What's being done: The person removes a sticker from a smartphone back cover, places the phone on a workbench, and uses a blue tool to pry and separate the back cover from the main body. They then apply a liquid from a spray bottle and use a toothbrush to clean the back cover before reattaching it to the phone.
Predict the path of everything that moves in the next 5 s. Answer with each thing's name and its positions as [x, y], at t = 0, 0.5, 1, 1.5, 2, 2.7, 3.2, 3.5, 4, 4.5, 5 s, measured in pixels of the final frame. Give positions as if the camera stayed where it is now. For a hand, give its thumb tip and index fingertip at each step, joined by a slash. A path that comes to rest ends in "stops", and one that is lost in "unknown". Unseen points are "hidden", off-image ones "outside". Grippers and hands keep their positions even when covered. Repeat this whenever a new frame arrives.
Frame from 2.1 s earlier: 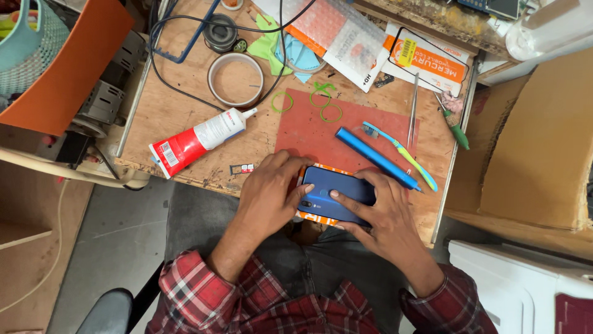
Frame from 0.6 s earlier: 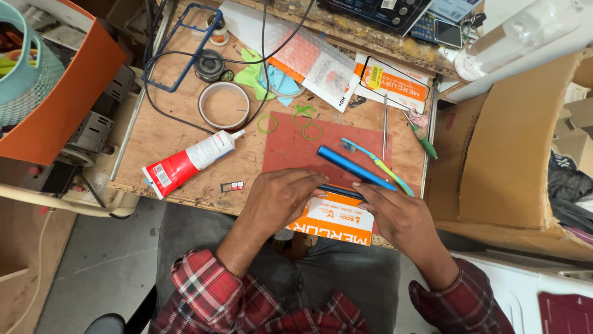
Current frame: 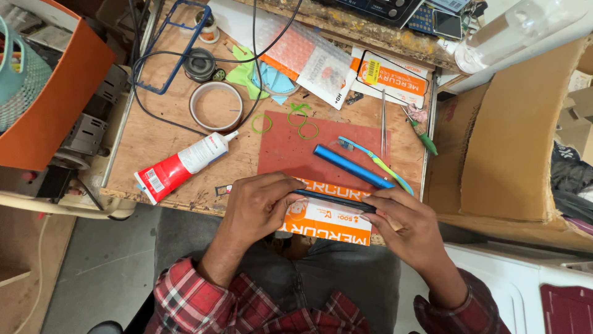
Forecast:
blue smartphone with printed screen film: [334, 200] [334, 205] [324, 202] [318, 201] [327, 209] [344, 214] [350, 224] [346, 224] [332, 221] [325, 204] [326, 205]
left hand: [297, 196]/[299, 187] [298, 200]/[303, 187] [306, 205]/[311, 192] [304, 202]/[306, 190] [311, 210]/[314, 198] [324, 217]/[328, 199] [337, 225]/[347, 213] [350, 232]/[351, 217] [330, 223]/[326, 208] [312, 206]/[318, 198] [307, 207]/[311, 193]
right hand: [367, 218]/[366, 200] [379, 218]/[376, 211] [340, 213]/[337, 199] [345, 212]/[341, 204] [351, 215]/[345, 210] [369, 227]/[373, 214] [374, 236]/[386, 216] [379, 231]/[379, 222] [354, 229]/[365, 216] [347, 211]/[343, 203] [366, 217]/[360, 213]

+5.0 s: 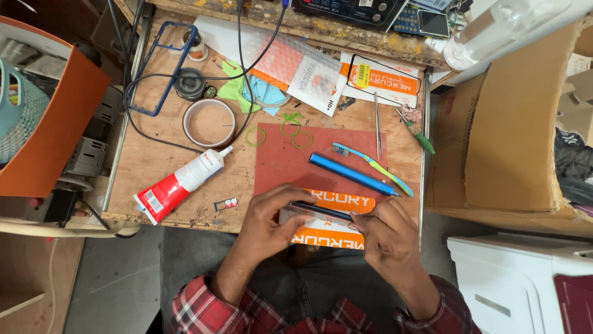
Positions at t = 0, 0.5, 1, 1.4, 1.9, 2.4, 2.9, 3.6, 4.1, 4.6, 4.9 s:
blue smartphone with printed screen film: [323, 212] [343, 218] [349, 221] [354, 225] [346, 229] [326, 226] [318, 219] [317, 221] [309, 227] [302, 227] [295, 230]
left hand: [305, 215]/[307, 201] [320, 220]/[322, 210] [333, 224]/[335, 220] [347, 239]/[349, 213] [338, 231]/[343, 222] [333, 229]/[335, 216] [317, 217]/[314, 208] [287, 209]/[291, 199] [317, 223]/[315, 202] [310, 233]/[317, 193] [308, 236]/[306, 189]
right hand: [364, 221]/[357, 217] [377, 231]/[375, 216] [379, 228]/[375, 221] [377, 230]/[377, 218] [361, 239]/[369, 219] [344, 229]/[339, 218] [339, 242]/[357, 204] [337, 242]/[343, 223] [339, 246]/[334, 229] [334, 248]/[328, 234] [329, 248]/[325, 231]

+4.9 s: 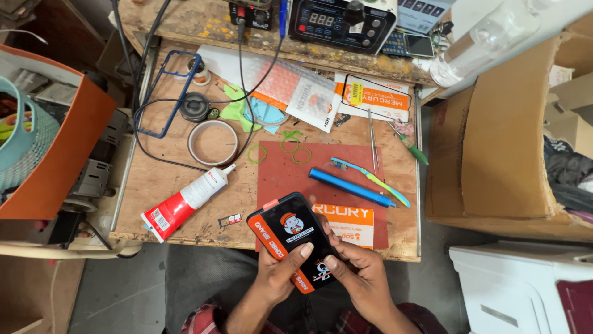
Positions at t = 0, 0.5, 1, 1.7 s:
blue smartphone with printed screen film: [296, 242] [246, 239] [268, 246] [243, 250]
green rubber band: [302, 155] [294, 155] [298, 207] hidden
left hand: [309, 248]/[306, 202] [261, 237]/[253, 197] [278, 245]/[287, 222] [256, 250]/[261, 225]
right hand: [330, 260]/[326, 243] [300, 166]/[298, 158] [310, 200]/[308, 202] [286, 150]/[284, 147]

